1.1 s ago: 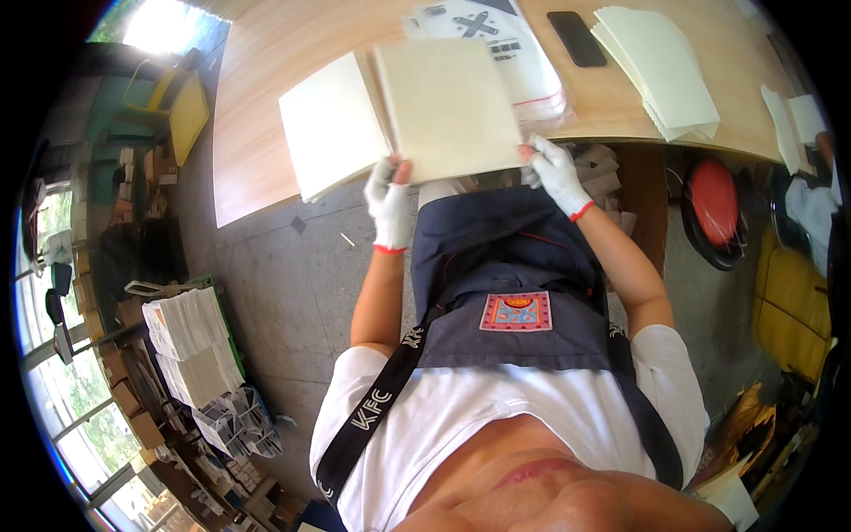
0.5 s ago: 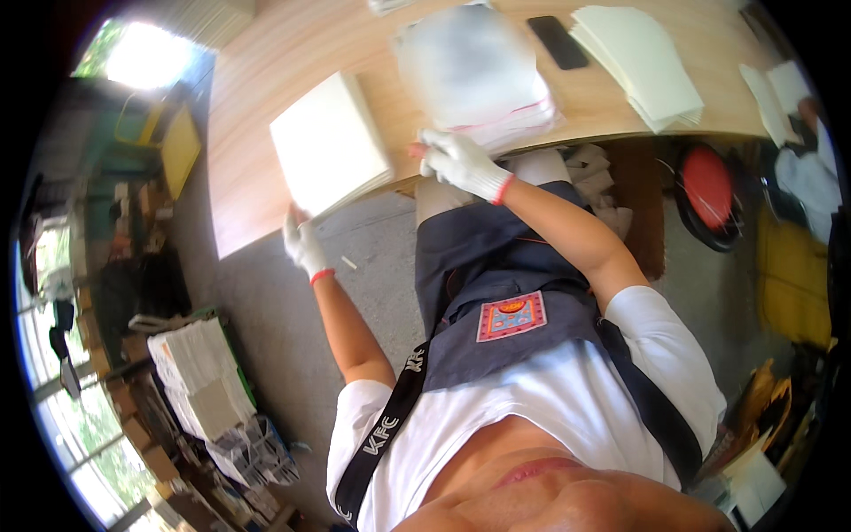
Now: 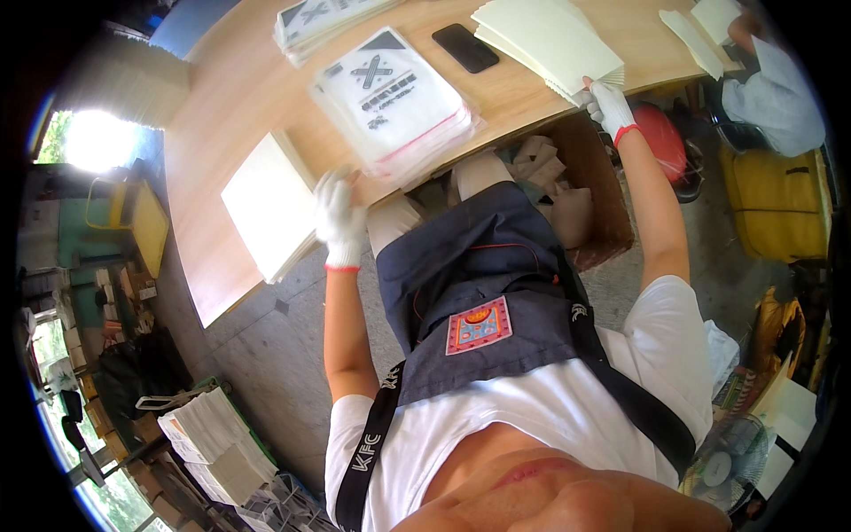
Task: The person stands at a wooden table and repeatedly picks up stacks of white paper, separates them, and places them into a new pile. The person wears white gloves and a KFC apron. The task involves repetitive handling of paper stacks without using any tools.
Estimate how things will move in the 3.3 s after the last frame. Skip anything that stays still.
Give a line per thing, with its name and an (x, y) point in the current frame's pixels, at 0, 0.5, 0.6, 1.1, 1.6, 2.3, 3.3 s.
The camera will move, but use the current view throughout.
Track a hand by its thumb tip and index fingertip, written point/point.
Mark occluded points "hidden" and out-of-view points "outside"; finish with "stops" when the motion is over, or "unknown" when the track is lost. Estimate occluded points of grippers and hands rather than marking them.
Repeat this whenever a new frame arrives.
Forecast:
thin bundle of cream paper: (555, 36) (561, 53) (557, 62) (483, 156) (466, 146) (402, 124) (400, 132)
clear printed plastic sleeve: (391, 101) (390, 102) (391, 100) (388, 96) (384, 100) (395, 119) (399, 132)
left hand: (349, 195)/(350, 180) (374, 156)/(377, 139) (369, 154)/(373, 140) (366, 148)/(376, 138) (385, 154)/(372, 137) (442, 197)/(445, 189) (391, 214)/(390, 209)
right hand: (584, 77)/(584, 88) (605, 100)/(604, 92) (603, 106)/(601, 94) (543, 183)/(534, 174) (531, 186)/(523, 178) (463, 169)/(448, 164) (566, 187)/(569, 178)

